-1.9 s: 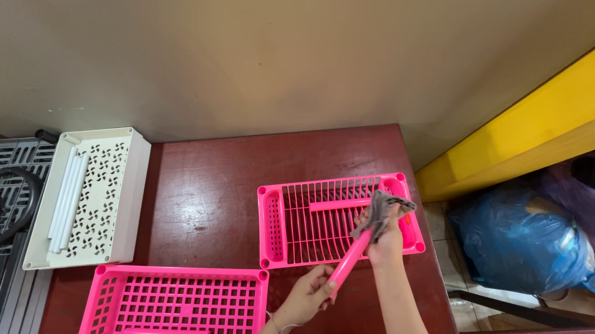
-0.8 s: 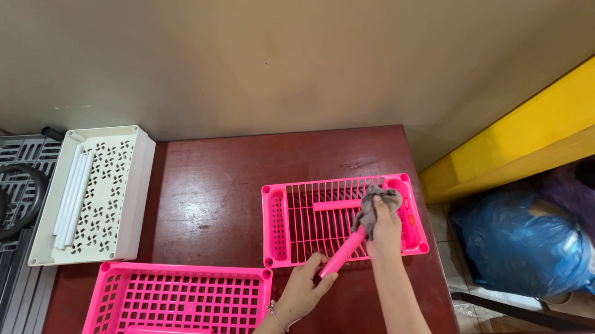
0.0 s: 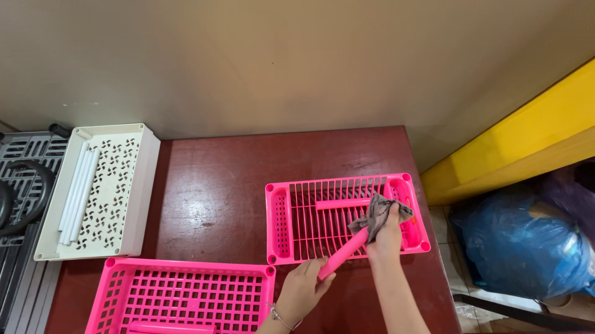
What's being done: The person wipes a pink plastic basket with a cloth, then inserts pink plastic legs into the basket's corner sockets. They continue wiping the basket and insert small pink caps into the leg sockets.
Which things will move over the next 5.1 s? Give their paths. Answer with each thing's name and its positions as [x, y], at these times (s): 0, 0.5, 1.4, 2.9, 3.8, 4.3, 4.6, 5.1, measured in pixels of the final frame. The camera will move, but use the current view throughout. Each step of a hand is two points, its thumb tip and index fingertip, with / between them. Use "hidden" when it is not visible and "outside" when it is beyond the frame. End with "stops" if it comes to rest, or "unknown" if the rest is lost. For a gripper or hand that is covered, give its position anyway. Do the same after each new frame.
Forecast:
gray cleaning cloth: [379, 213] [344, 226] [326, 228] [332, 224] [347, 231] [247, 291] [217, 317] [234, 281]
pink plastic tube leg: [351, 248] [352, 225] [325, 212] [339, 217] [303, 250] [213, 294] [185, 318] [180, 317]
left hand: [333, 275]/[325, 260] [316, 248]/[319, 261] [303, 250]/[296, 238] [317, 256]/[314, 247] [263, 261]/[266, 254] [168, 290]/[171, 285] [143, 305]/[147, 299] [136, 305]/[136, 294]
right hand: [395, 205]/[373, 207] [344, 223]/[342, 219] [317, 233]/[324, 222] [324, 223]/[322, 219] [344, 231]/[341, 231] [248, 299]/[252, 286] [222, 328]/[225, 310] [226, 288]/[232, 278]

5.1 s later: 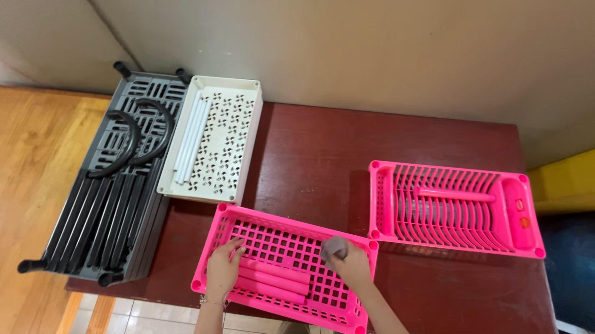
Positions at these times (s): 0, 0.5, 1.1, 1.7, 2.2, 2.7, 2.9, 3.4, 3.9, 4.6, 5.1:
gray cleaning cloth: [334, 249] [436, 234] [454, 228] [447, 220] [435, 237] [434, 242] [422, 236] [386, 241] [387, 218] [391, 211] [395, 206]
pink plastic tube leg: [456, 195] [456, 195] [456, 195] [461, 202] [445, 216] [405, 201] [404, 208] [398, 218] [390, 227] [375, 236] [365, 227]
left hand: [242, 249]/[241, 240] [370, 246]/[363, 228] [423, 254]/[417, 239] [424, 258]/[422, 240] [421, 238]/[413, 208] [393, 231]/[387, 226] [386, 242]/[386, 232] [381, 249]/[377, 227] [370, 260]/[369, 237] [356, 264]/[355, 243] [339, 250]/[340, 229]
right hand: [327, 253]/[331, 246] [436, 228]/[437, 229] [457, 240]/[466, 226] [452, 232]/[452, 210] [449, 242]/[441, 227] [427, 246]/[432, 225] [424, 233]/[423, 221] [401, 242]/[389, 234] [402, 211]/[400, 208] [404, 208]/[407, 204] [399, 203]/[404, 192]

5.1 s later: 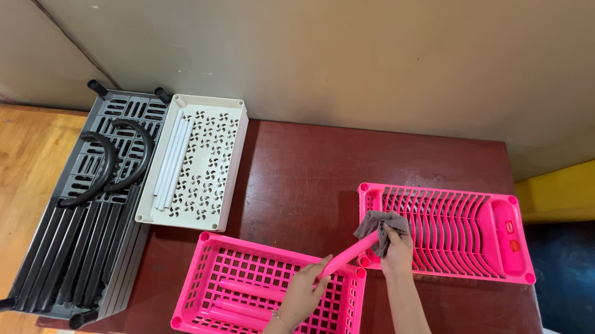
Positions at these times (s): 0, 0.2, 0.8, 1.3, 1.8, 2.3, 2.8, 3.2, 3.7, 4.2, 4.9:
gray cleaning cloth: [383, 227] [380, 228] [383, 228] [388, 226] [378, 219] [350, 241] [393, 230] [392, 229] [413, 240] [425, 254] [448, 252]
pink plastic tube leg: [353, 251] [356, 254] [360, 254] [362, 250] [360, 247] [364, 237] [369, 256] [363, 257] [373, 268] [396, 277] [417, 278]
left hand: [326, 278]/[328, 256] [333, 281]/[338, 267] [334, 277]/[343, 274] [337, 271]/[336, 252] [344, 275]/[338, 255] [344, 261]/[345, 273] [345, 283]/[343, 265] [341, 279]/[342, 273] [348, 285]/[345, 277] [382, 299]/[376, 278] [401, 298]/[396, 292]
right hand: [387, 224]/[392, 212] [391, 226]/[392, 219] [396, 225]/[393, 220] [398, 226]/[392, 221] [388, 214]/[388, 210] [365, 236]/[361, 232] [414, 228]/[406, 222] [402, 227]/[406, 221] [417, 240]/[421, 231] [428, 243]/[422, 239] [459, 243]/[451, 239]

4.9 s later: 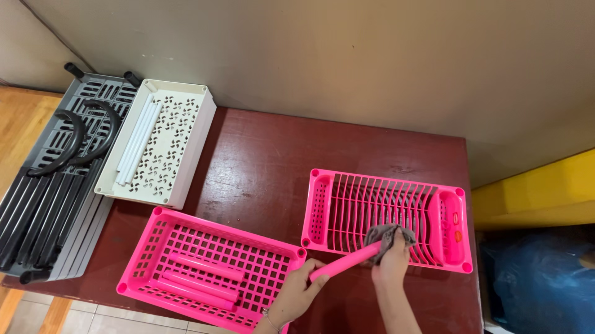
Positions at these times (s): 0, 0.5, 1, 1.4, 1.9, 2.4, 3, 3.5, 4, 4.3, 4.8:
gray cleaning cloth: [389, 239] [385, 238] [391, 229] [349, 236] [369, 225] [325, 254] [310, 263] [331, 253] [328, 241] [324, 218] [324, 218]
pink plastic tube leg: [349, 261] [359, 257] [362, 260] [355, 225] [354, 250] [319, 241] [286, 243] [287, 253] [258, 244] [246, 242] [212, 223]
left hand: [326, 277]/[325, 272] [337, 278]/[338, 278] [346, 281]/[349, 279] [340, 259]/[343, 271] [336, 264]/[347, 275] [304, 233]/[309, 226] [269, 226]/[275, 228] [258, 242]/[266, 248] [220, 240]/[235, 232] [218, 242]/[228, 233] [151, 244]/[143, 228]
right hand: [399, 231]/[393, 228] [407, 231]/[390, 223] [408, 221]/[400, 218] [363, 223]/[355, 222] [377, 217]/[375, 216] [319, 250]/[319, 250] [308, 275]/[314, 251] [330, 242]/[329, 235] [309, 254]/[314, 226] [258, 253]/[261, 235] [220, 224]/[227, 212]

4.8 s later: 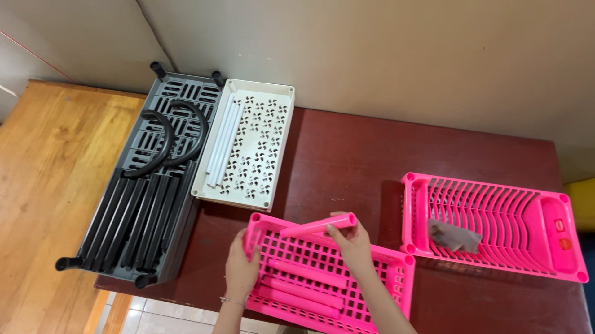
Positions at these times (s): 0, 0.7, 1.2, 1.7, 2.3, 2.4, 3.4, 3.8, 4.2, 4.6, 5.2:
pink plastic tube leg: [307, 273] [307, 273] [307, 273] [307, 273] [307, 273] [307, 273] [309, 266] [263, 321] [256, 308] [247, 321] [237, 316]
pink plastic tube leg: [318, 225] [258, 229] [254, 224] [254, 224] [251, 223] [254, 224] [257, 219] stops
left hand: [256, 246]/[245, 229] [264, 246]/[259, 228] [264, 246]/[266, 234] [263, 244]/[264, 231] [263, 246]/[261, 230] [263, 246]/[261, 229] [246, 292]/[249, 282] [258, 300]/[260, 290] [252, 304]/[258, 293] stops
right hand: [330, 227]/[333, 215] [246, 233]/[248, 218] [240, 224]/[249, 214] [256, 232]/[243, 217] [252, 230]/[238, 209] [249, 229]/[246, 204] [316, 286]/[314, 268] [264, 323]/[257, 309] [234, 319]/[242, 312] [237, 317]/[245, 311] [231, 318]/[238, 309]

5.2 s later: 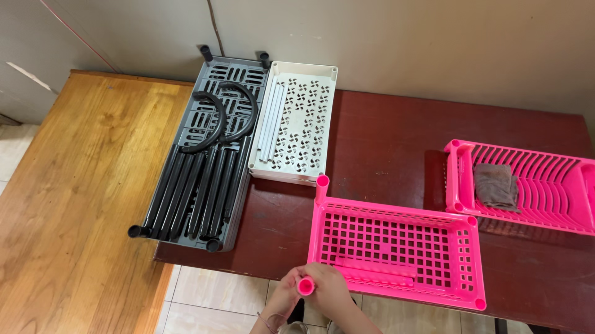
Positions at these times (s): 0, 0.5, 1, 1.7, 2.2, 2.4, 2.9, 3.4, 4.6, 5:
pink plastic tube leg: [377, 266] [377, 266] [377, 266] [377, 266] [377, 266] [377, 266] [377, 266] [377, 266] [377, 264] [407, 273]
left hand: [306, 279]/[310, 271] [306, 274]/[306, 276] [313, 278]/[306, 279] [310, 291]/[305, 267] [330, 287]/[320, 271] [327, 274]/[316, 284] [326, 277]/[313, 283] [327, 280]/[313, 285] [324, 270]/[315, 279] [326, 283]/[309, 277]
right hand: [298, 285]/[304, 277] [299, 284]/[308, 282] [301, 284]/[309, 281] [310, 288]/[315, 264] [336, 288]/[328, 277] [338, 287]/[330, 279] [334, 285]/[328, 277] [335, 286]/[330, 276] [355, 273]/[355, 258] [399, 274]/[393, 259]

